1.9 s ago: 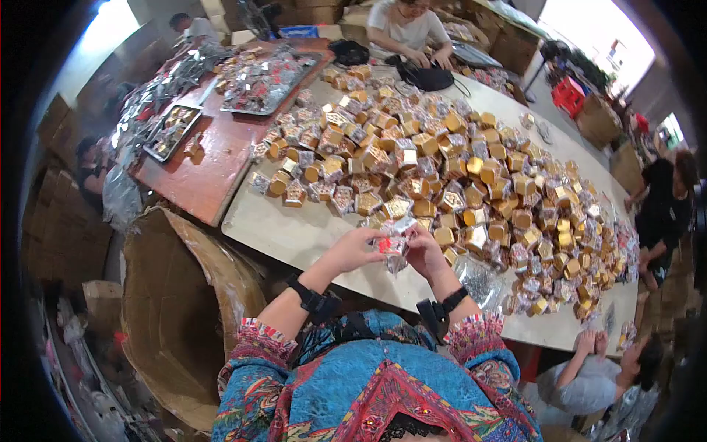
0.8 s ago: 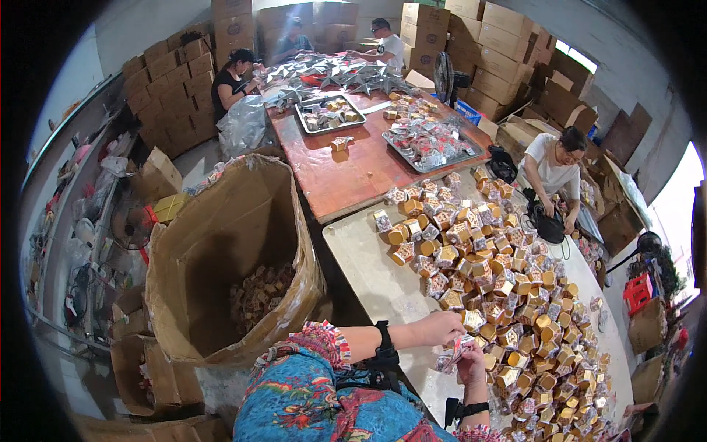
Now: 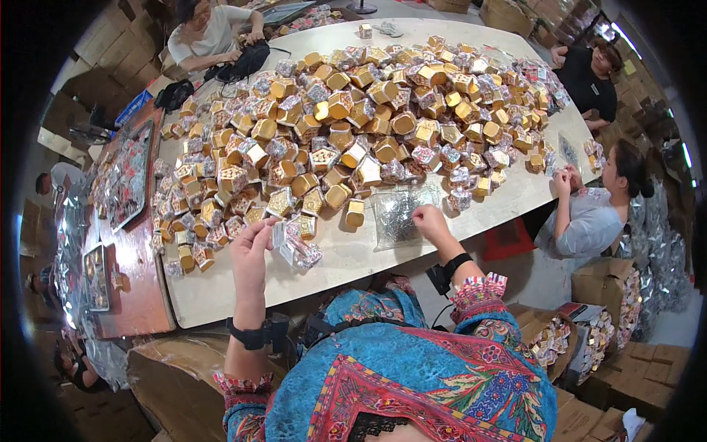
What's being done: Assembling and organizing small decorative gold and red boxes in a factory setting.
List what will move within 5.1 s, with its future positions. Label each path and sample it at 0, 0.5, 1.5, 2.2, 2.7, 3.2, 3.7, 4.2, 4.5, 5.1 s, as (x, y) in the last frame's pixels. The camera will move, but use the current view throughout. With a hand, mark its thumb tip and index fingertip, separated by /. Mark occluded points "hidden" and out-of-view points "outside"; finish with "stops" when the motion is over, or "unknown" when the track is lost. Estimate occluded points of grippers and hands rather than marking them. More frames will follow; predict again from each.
gold house ornament bunch with tag: (302, 252) (302, 257) (306, 255) (306, 259) (297, 258) (301, 268) stops
left hand: (268, 229)/(273, 221) (280, 230)/(287, 224) (285, 233)/(292, 227) (286, 235)/(292, 228) (282, 233)/(285, 222) (290, 222)/(294, 213) stops
right hand: (415, 217)/(415, 216) (408, 215)/(410, 216) (413, 216)/(414, 216) (421, 210)/(422, 211) (415, 206)/(415, 206) (412, 191)/(411, 196) (402, 193)/(403, 197) (404, 195)/(405, 199) (407, 195)/(408, 198) (415, 190)/(417, 192)

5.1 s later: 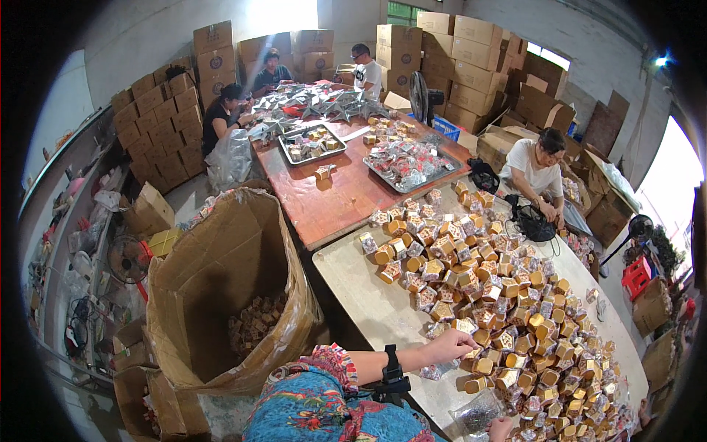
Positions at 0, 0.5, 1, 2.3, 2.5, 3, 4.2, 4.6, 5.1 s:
left hand: (472, 349)/(477, 349) (473, 352)/(477, 352) (464, 348)/(469, 348) (460, 344)/(464, 343) (459, 341)/(465, 340) (465, 347)/(469, 347) (465, 349)/(469, 349) (472, 351)/(480, 351) (466, 364)/(475, 364)
right hand: (498, 413)/(497, 416) (498, 419)/(497, 420) (493, 423)/(492, 423) (491, 421)/(491, 419) (495, 413)/(494, 413) (494, 418)/(494, 417) (497, 401)/(500, 398) (480, 381)/(481, 377) (472, 371)/(472, 368)

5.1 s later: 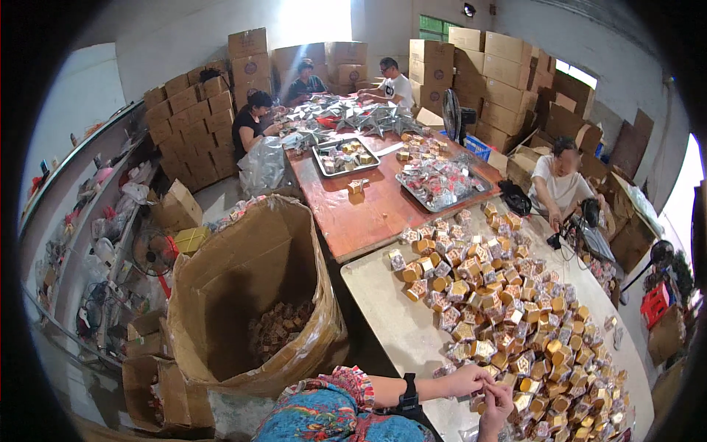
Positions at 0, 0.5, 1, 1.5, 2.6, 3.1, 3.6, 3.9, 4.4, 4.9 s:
gold house ornament bunch with tag: (451, 376) (453, 374) (463, 389) (472, 390) (457, 393) (452, 390) (452, 387) (455, 388) stops
left hand: (484, 383)/(492, 384) (485, 376)/(488, 375) (487, 383)/(484, 382) (490, 381)/(487, 383) (483, 385)/(482, 384) (482, 374)/(477, 377) stops
right hand: (489, 391)/(489, 388) (491, 382)/(492, 379) (495, 383)/(497, 379) (638, 362)/(646, 347) (519, 384)/(532, 368) (487, 377)/(486, 372) (490, 376)/(487, 374) (490, 381)/(489, 378) (488, 380)/(485, 377) (480, 384)/(477, 384)

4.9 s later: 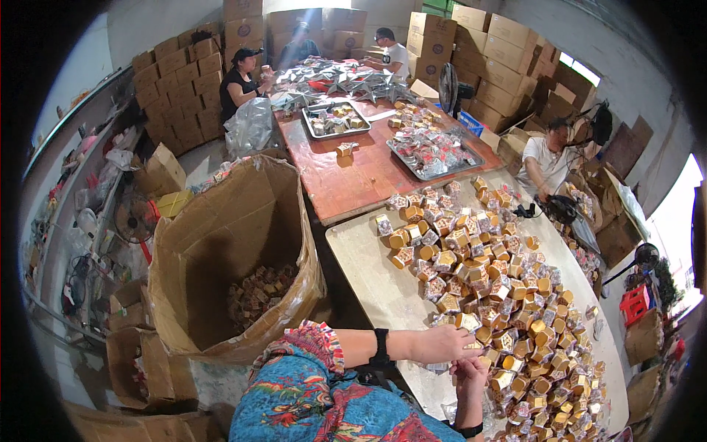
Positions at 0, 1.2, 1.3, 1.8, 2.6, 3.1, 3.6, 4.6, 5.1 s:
gold house ornament bunch with tag: (441, 366) (431, 367) (431, 364) (438, 360) (435, 357) (442, 364) (451, 342) (454, 347) (452, 348)
left hand: (460, 357)/(466, 352) (445, 361)/(443, 360) (444, 358)/(442, 357) (444, 355)/(443, 353) (470, 338)/(477, 317) (469, 344)/(471, 324) (463, 322)/(479, 301) (450, 320)/(470, 295) (453, 321)/(473, 300)
right hand: (463, 360)/(460, 359) (450, 367)/(452, 365) (451, 365)/(452, 363) (450, 360)/(452, 359) (457, 368)/(457, 369) (453, 377)/(452, 378) (478, 346)/(478, 345) (469, 329)/(472, 331) (470, 332)/(472, 332)

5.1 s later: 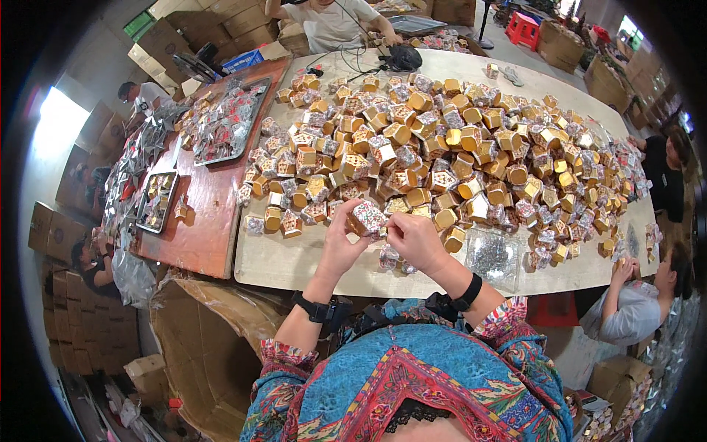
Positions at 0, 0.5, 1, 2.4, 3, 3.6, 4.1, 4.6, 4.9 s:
gold house ornament with patterned roof: (367, 219) (368, 219) (365, 222) (373, 215) (394, 213) (415, 227) (402, 234) stops
left hand: (370, 235)/(362, 203) (365, 235)/(361, 203) (363, 236)/(357, 205) (364, 242)/(362, 215) (381, 234)/(381, 225) (389, 222)/(397, 217) (395, 228)/(405, 216) (400, 215)/(401, 210) (393, 211)/(394, 209)
right hand: (391, 230)/(394, 227) (390, 232)/(394, 230) (391, 226)/(388, 221) (389, 210)/(393, 206) (419, 208)/(420, 203) (428, 214)/(425, 205) (496, 233)/(497, 228) (496, 229)/(498, 222) (485, 235)/(488, 226)

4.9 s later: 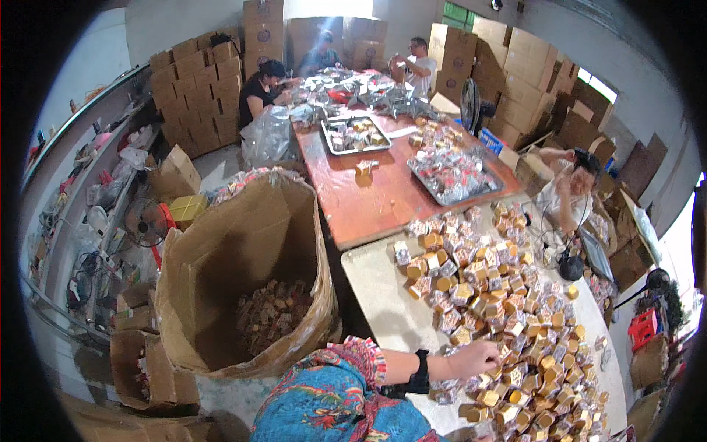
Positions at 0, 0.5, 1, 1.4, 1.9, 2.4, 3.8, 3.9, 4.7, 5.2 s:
gold house ornament bunch with tag: (446, 390) (450, 390) (452, 383) (469, 394) (448, 391) (452, 390) (461, 395) (462, 396) (470, 394) (474, 385)
left hand: (494, 364)/(495, 363) (498, 361)/(497, 359) (487, 357)/(485, 357) (489, 359)/(484, 360) (490, 371)/(484, 375) (485, 378)/(495, 378) (483, 374)/(486, 372) (484, 373)/(486, 372) (498, 370)/(498, 368) (460, 384)/(468, 385)
right hand: (485, 430)/(492, 428) (479, 438)/(484, 439) outside outside outside (503, 441)/outside (494, 384)/(497, 381) (494, 384)/(498, 380) (506, 374)/(503, 373) (456, 385)/(452, 386)

